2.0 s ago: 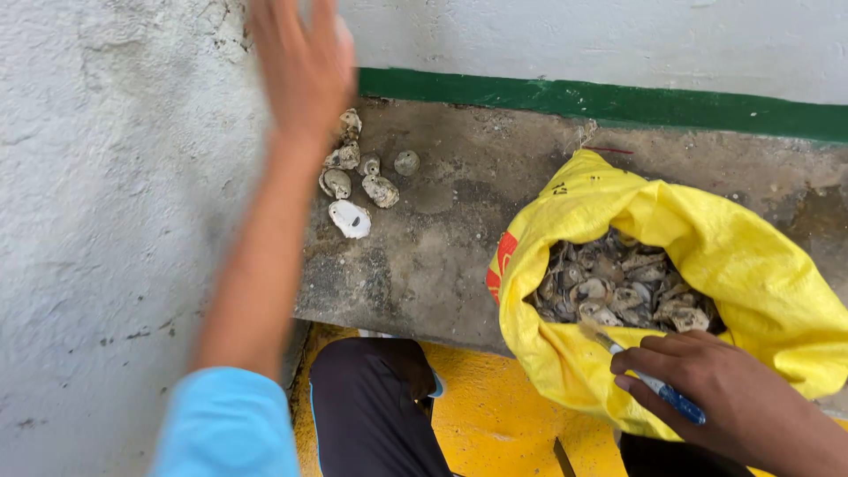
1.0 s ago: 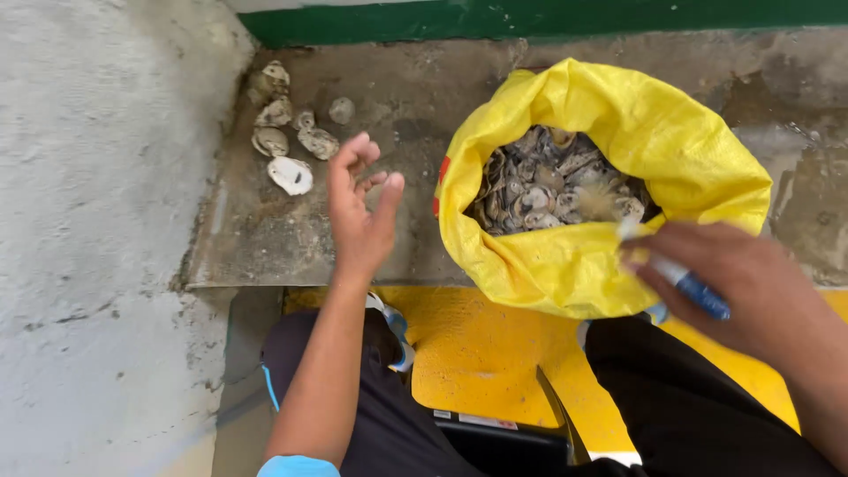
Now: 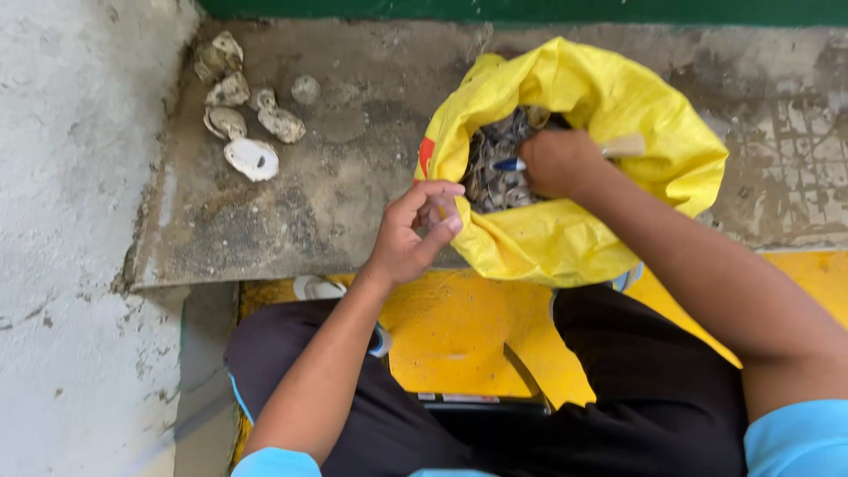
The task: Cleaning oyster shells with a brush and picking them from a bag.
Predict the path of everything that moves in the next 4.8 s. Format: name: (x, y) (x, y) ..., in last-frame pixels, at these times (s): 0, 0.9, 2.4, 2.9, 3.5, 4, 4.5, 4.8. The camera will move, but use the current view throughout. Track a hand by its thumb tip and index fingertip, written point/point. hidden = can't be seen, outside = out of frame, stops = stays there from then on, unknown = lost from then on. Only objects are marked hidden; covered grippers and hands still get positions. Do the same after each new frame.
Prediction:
blue and white paintbrush: (570, 155) (585, 151) (560, 149) (565, 156) (552, 169) (579, 150) (572, 156) (575, 164)
oyster shell: hidden (487, 179) (463, 164) (463, 170) (454, 159) (463, 160) (461, 167) (465, 171)
left hand: (456, 221)/(457, 191) (483, 197)/(488, 164) (443, 172)/(440, 136) stops
right hand: (532, 175)/(534, 164) (551, 166)/(527, 148) (556, 132)/(542, 145) (545, 160)/(545, 160) (541, 165)/(530, 170) (559, 154)/(552, 165) (537, 173)/(543, 164) (550, 172)/(547, 170)

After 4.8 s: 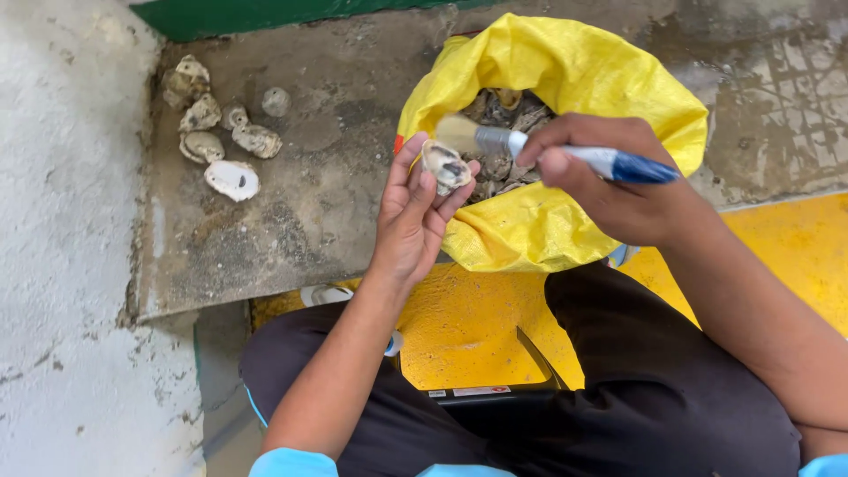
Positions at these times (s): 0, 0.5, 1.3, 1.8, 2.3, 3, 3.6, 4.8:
blue and white paintbrush: (554, 151) (544, 145) (536, 165) (523, 176) (550, 181) (558, 145) (578, 135) (550, 168)
oyster shell: (445, 167) (444, 172) (439, 168) (437, 156) (445, 158) (451, 164) (457, 155) (455, 162)
left hand: (423, 175)/(419, 134) (422, 177)/(420, 139) (423, 172)/(417, 135) (428, 173)/(418, 135) (434, 175)/(430, 137) (434, 172)/(430, 134) (437, 174)/(436, 133) (424, 168)/(436, 128)
right hand: (527, 163)/(525, 160) (516, 167)/(519, 157) (512, 186)/(510, 179) (524, 188)/(516, 185) (532, 180)/(522, 180) (531, 164)/(533, 160) (547, 160)/(543, 156) (538, 165)/(534, 163)

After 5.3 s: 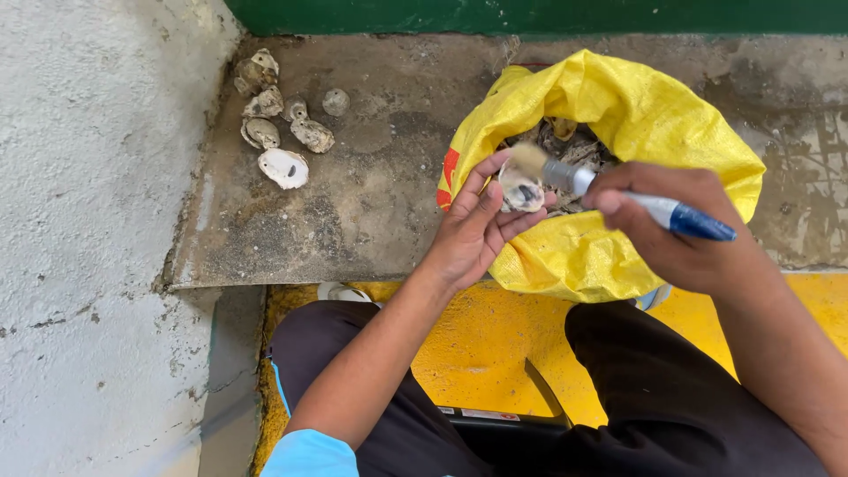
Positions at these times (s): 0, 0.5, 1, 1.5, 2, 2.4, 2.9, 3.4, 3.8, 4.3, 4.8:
blue and white paintbrush: (619, 195) (651, 183) (666, 165) (612, 186) (663, 156) (638, 197) (638, 184) (578, 199) (606, 178) (601, 172) (610, 196)
oyster shell: (521, 187) (524, 179) (528, 179) (520, 181) (504, 184) (480, 178) (497, 178) (483, 177) (476, 176) (480, 175) (487, 176)
left hand: (490, 179)/(505, 148) (495, 177)/(513, 147) (495, 171)/(515, 141) (487, 170)/(523, 155) (476, 170)/(514, 159) (475, 166)/(474, 161) (471, 162)/(495, 130) (444, 154)/(477, 139) (441, 157)/(472, 142) (443, 161)/(476, 145) (453, 162)/(477, 147)
right hand: (595, 191)/(595, 184) (620, 184)/(618, 182) (629, 175)/(631, 172) (632, 176)/(630, 189) (623, 172)/(630, 171) (629, 204)/(627, 205) (621, 213)/(615, 212) (564, 215)/(568, 208) (578, 210)/(577, 202) (576, 204)/(576, 196) (608, 202)/(596, 199)

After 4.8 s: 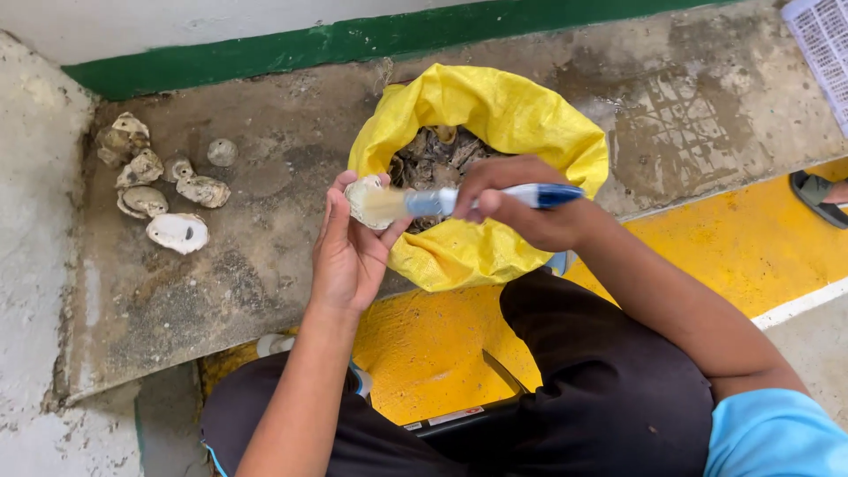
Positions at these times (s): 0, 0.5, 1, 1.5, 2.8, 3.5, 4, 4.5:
blue and white paintbrush: (470, 199) (487, 161) (460, 176) (499, 155) (466, 200) (496, 172) (486, 176) (470, 204)
oyster shell: (370, 203) (365, 203) (369, 201) (378, 206) (384, 196) (398, 203) (393, 199) (395, 207)
left hand: (332, 196)/(354, 177) (326, 199)/(350, 177) (339, 196)/(360, 172) (336, 193)/(370, 171) (349, 192)/(386, 170) (360, 197)/(388, 171) (351, 196)/(394, 172) (359, 197)/(400, 175)
right hand: (469, 205)/(461, 204) (466, 186)/(464, 186) (465, 183)/(464, 188) (487, 170)/(484, 176) (476, 222)/(457, 209) (480, 186)/(479, 172) (462, 204)/(464, 196) (452, 210)/(459, 197)

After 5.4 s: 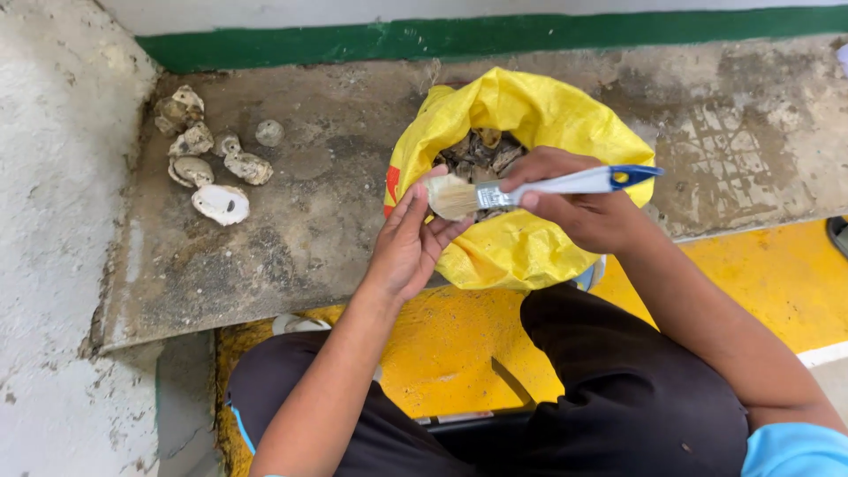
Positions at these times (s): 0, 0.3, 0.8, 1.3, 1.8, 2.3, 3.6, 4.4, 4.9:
blue and white paintbrush: (546, 188) (539, 182) (544, 173) (536, 193) (555, 169) (538, 182) (550, 180) (555, 184) (543, 202)
left hand: (413, 189)/(439, 170) (412, 190)/(434, 165) (405, 187)/(423, 160) (410, 186)/(430, 161) stops
right hand: (520, 191)/(510, 180) (517, 189)/(511, 174) (517, 194)/(508, 178) (520, 200)/(510, 192) (528, 192)/(520, 185) (518, 202)/(510, 196) (522, 197)/(517, 194) (530, 202)/(520, 201) (528, 216)/(523, 212)

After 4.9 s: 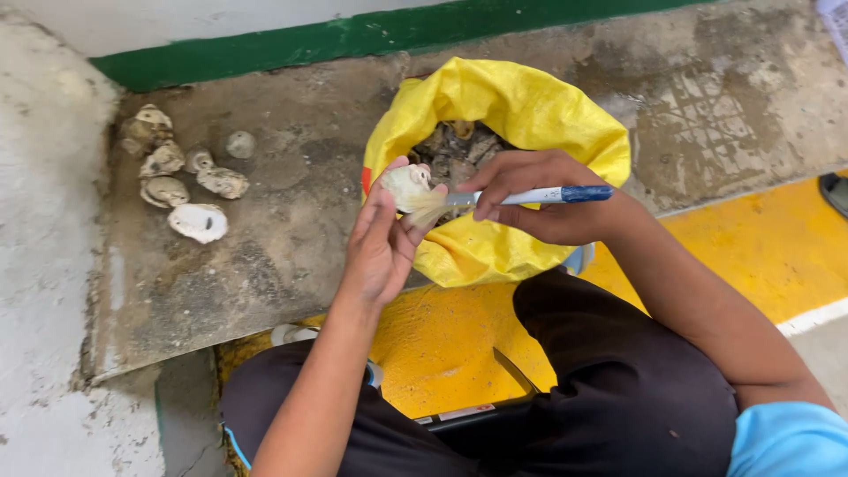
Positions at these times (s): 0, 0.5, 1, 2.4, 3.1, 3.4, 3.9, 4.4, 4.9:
blue and white paintbrush: (507, 197) (533, 174) (523, 163) (534, 175) (510, 171) (533, 155) (514, 214) (491, 205) (497, 214)
oyster shell: (408, 187) (411, 198) (416, 198) (422, 197) (403, 190) (403, 184) (391, 200) (415, 191) (419, 193)
left hand: (383, 194)/(399, 163) (385, 198)/(406, 168) (393, 200)/(414, 169) (417, 212)/(418, 167) (379, 198)/(406, 165) (380, 193)/(406, 168) (358, 196)/(394, 185) (408, 205)/(409, 176) (424, 221)/(406, 168)
right hand: (495, 213)/(488, 210) (499, 193)/(493, 188) (497, 189)/(492, 183) (506, 189)/(501, 182) (496, 187)/(492, 179) (512, 172)/(508, 166) (492, 225)/(490, 220) (473, 216)/(466, 211) (473, 225)/(463, 221)

